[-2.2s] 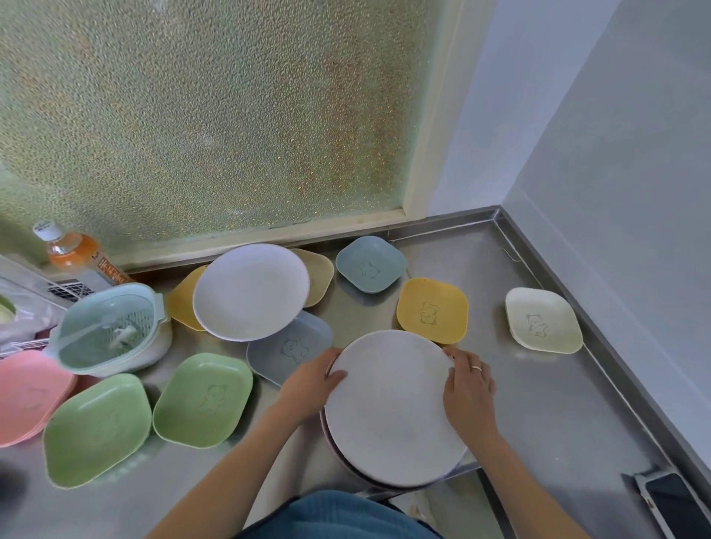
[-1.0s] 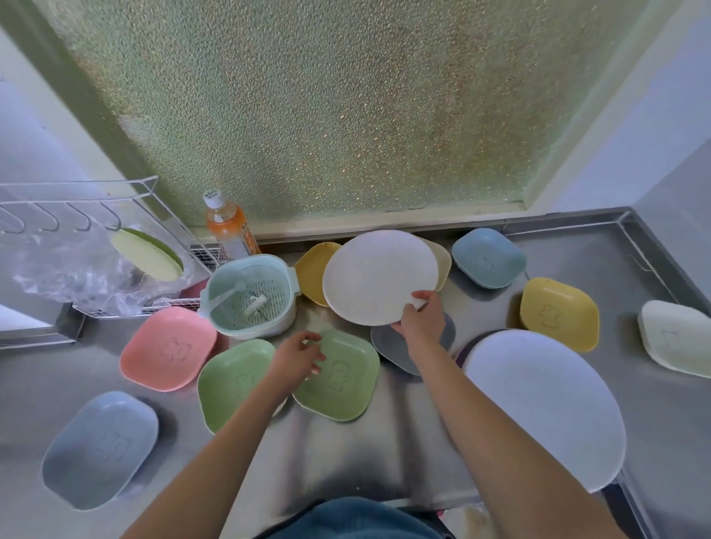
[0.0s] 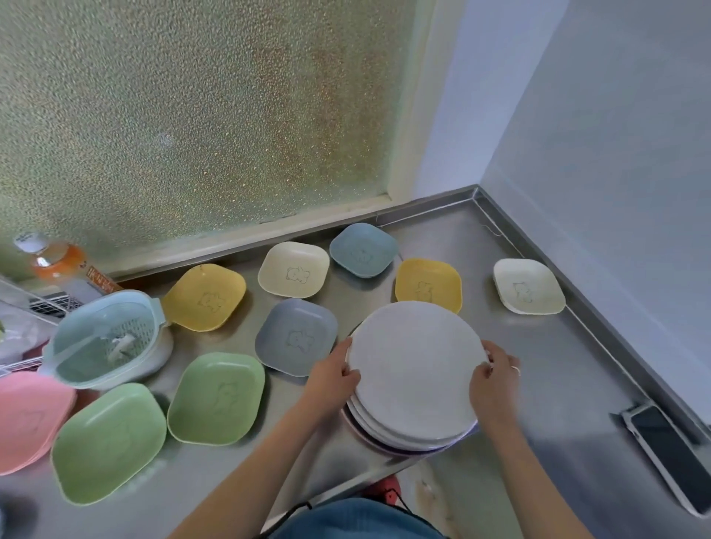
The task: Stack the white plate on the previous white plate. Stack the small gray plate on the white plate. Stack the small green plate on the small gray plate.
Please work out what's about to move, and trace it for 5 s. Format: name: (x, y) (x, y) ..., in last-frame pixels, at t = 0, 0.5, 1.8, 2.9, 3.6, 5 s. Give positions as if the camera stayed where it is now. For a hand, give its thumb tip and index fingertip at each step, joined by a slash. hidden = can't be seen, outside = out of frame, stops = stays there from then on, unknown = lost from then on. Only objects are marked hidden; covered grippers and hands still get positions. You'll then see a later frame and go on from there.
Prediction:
round white plate: (417, 369) (409, 377) (394, 352) stops
stack of large round plates: (409, 400) (409, 400) (393, 374) (397, 368) stops
small gray plate: (297, 337) (297, 337) (297, 337) (268, 329) (382, 347) hidden
small green plate: (217, 398) (217, 398) (217, 398) (217, 398) (232, 420) (386, 340)
left hand: (355, 370)/(355, 337) (352, 374)/(346, 351) (337, 352)/(342, 345) (210, 428)/(209, 431) (193, 390)/(194, 391) (347, 347)/(342, 319)
right hand: (486, 370)/(479, 342) (475, 374)/(470, 353) (457, 341)/(446, 332) (296, 378)/(281, 370) (405, 387)/(397, 391) (396, 394)/(396, 392)

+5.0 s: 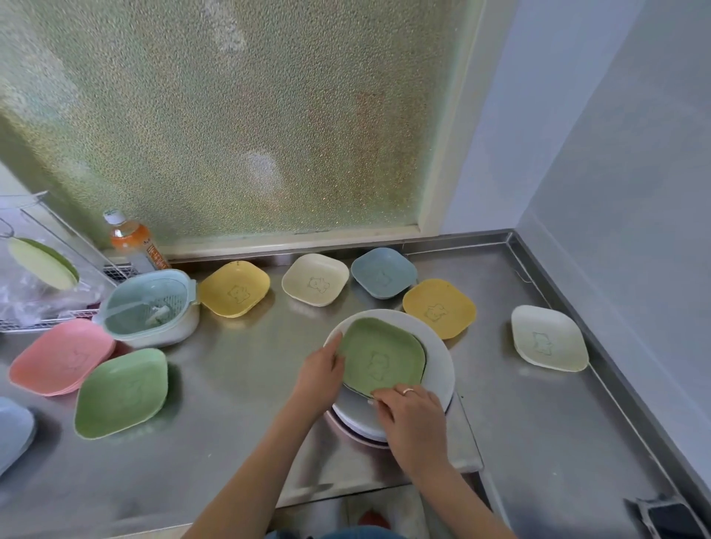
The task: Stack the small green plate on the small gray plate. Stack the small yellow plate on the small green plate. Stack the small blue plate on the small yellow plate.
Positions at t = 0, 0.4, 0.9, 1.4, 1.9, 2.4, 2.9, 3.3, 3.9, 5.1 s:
round white plate: (391, 372) (391, 372) (347, 356) (320, 341) stops
stack of large round plates: (388, 388) (388, 388) (347, 373) (322, 357) stops
small green plate: (381, 357) (383, 364) (326, 340) (326, 340) (326, 340) (326, 340) (326, 340) hidden hidden hidden
small yellow plate: (439, 308) (439, 308) (439, 308) (439, 308) (443, 300) (441, 309) (355, 288) (322, 324) (323, 327) hidden
small blue plate: (383, 272) (383, 272) (383, 272) (383, 272) (383, 272) (383, 272) (383, 272) (383, 272) (386, 271) (329, 311)
left hand: (338, 351)/(341, 325) (343, 365)/(337, 341) (288, 368)/(303, 376) (277, 348)/(259, 331) (298, 353)/(286, 329) (287, 357)/(270, 327) (275, 349)/(281, 349) (280, 340)/(290, 334) (292, 346)/(277, 327) (293, 336)/(300, 332)
right hand: (374, 407)/(374, 404) (446, 387)/(465, 368) (404, 355)/(403, 340) (375, 323)/(373, 317) (428, 346)/(434, 325) (439, 334)/(439, 334) (375, 319)/(365, 314) (336, 369)/(330, 362) (405, 305)/(392, 281) (343, 345)/(319, 349)

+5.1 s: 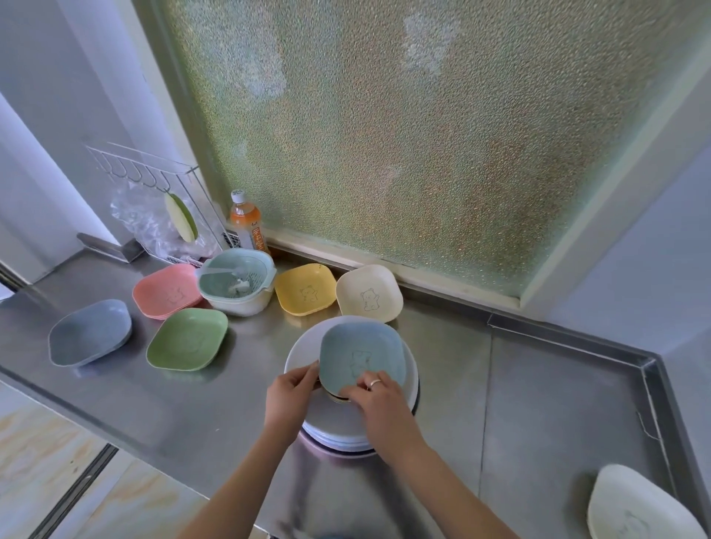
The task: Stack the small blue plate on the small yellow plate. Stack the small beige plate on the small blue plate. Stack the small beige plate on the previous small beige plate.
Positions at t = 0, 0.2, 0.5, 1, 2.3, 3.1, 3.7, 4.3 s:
small beige plate: (642, 509) (642, 509) (642, 509) (642, 509) (373, 346) (359, 360) stops
left hand: (320, 364)/(328, 363) (324, 370)/(325, 358) (322, 369)/(322, 356) (318, 365)/(319, 354) (317, 363)/(320, 355) (315, 358)/(308, 344) (315, 359)/(316, 350) (326, 360)/(325, 344)
right hand: (364, 398)/(340, 389) (354, 393)/(345, 391) (369, 386)/(359, 376) (542, 468)/(563, 458) (374, 393)/(346, 372) (406, 319)/(392, 292) (395, 332)/(385, 320) (373, 327)/(372, 325)

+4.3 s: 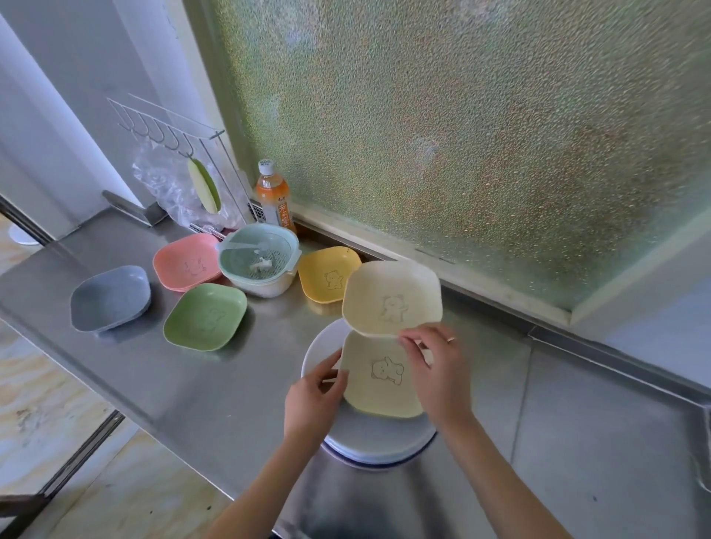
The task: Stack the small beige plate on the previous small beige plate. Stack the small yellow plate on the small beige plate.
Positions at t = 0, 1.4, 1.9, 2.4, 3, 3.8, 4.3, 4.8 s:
small beige plate: (392, 298) (381, 366) (381, 366) (381, 366) (381, 366) hidden hidden hidden
small yellow plate: (329, 275) (329, 275) (329, 275) (330, 273) (341, 263) (362, 357) stops
left hand: (348, 366)/(348, 347) (327, 371)/(317, 339) (298, 321)/(305, 303) (321, 313)/(324, 302) (317, 286)/(321, 285) (331, 374)/(336, 374) (325, 375)/(335, 373) (208, 350)/(222, 342)
right hand: (405, 338)/(404, 335) (421, 379)/(429, 358) (419, 369)/(434, 355) (395, 360)/(419, 343) (372, 346)/(399, 323) (358, 399)/(370, 380) (355, 402)/(368, 378) (234, 369)/(221, 348)

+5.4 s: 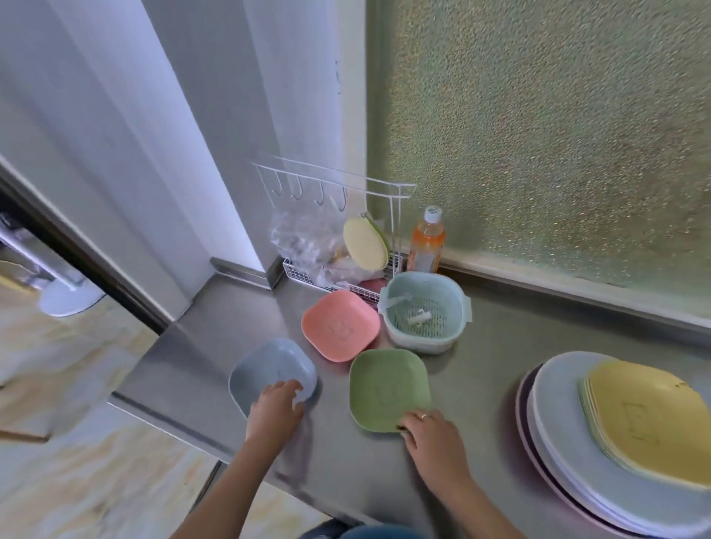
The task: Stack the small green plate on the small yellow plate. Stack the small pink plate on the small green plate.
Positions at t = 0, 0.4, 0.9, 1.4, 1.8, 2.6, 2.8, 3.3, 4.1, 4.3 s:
round white plate: (625, 439) (625, 439) (625, 439) (625, 439) (625, 439) (625, 439) (619, 439) (569, 410) (567, 402) (567, 402)
stack of large round plates: (609, 451) (609, 451) (609, 451) (609, 451) (609, 451) (609, 451) (599, 450) (551, 421) stops
small green plate: (389, 389) (401, 396) (628, 382) (676, 423) (671, 422) (670, 394) (670, 394) (670, 394) (581, 360) (585, 363)
small gray plate: (272, 378) (296, 383) (330, 401) (339, 403) stops
left hand: (298, 399)/(300, 385) (331, 403)/(338, 391) (378, 414)/(371, 404) (387, 401)/(380, 387) (374, 362)/(372, 365) (369, 346)/(360, 350) (367, 347)/(360, 352) (343, 357)/(350, 352) (355, 342)/(347, 351) (357, 336)/(350, 347)
right hand: (405, 444)/(399, 438) (416, 451)/(426, 448) (623, 442)/(620, 435) outside/(698, 471) (683, 521)/(658, 460) outside (710, 515)/(710, 505) (603, 454)/(638, 463) (536, 421)/(561, 394) (558, 419)/(567, 408)

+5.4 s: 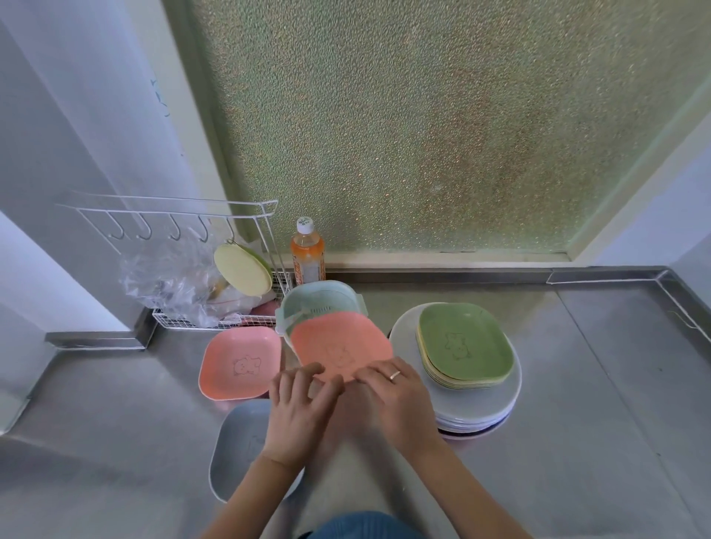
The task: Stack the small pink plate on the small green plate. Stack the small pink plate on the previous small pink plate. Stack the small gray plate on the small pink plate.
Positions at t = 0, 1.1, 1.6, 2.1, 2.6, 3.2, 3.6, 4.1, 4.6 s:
small pink plate: (341, 346) (466, 338) (463, 341) (463, 341) hidden hidden hidden hidden hidden
small pink plate: (240, 362) (227, 355) (268, 332) (340, 347) (463, 332) (464, 337) (464, 344) stops
small gray plate: (256, 450) (256, 450) (256, 450) (256, 450) (256, 450) (254, 425) (286, 392) (328, 365) (473, 328)
left hand: (331, 389)/(333, 374) (238, 383)/(243, 378) (257, 368)/(268, 359) (322, 379)/(326, 367) (304, 409)/(288, 411) (298, 431)/(294, 441) (298, 412)/(297, 416) (310, 379)/(305, 356) (369, 370)/(384, 341)
right hand: (368, 380)/(357, 370) (479, 382)/(463, 355) (375, 374)/(356, 342) (361, 373)/(356, 367) (471, 368)/(471, 365) (470, 388)/(466, 368) (366, 417)/(344, 380) (357, 386)/(361, 376) (508, 375)/(502, 366)

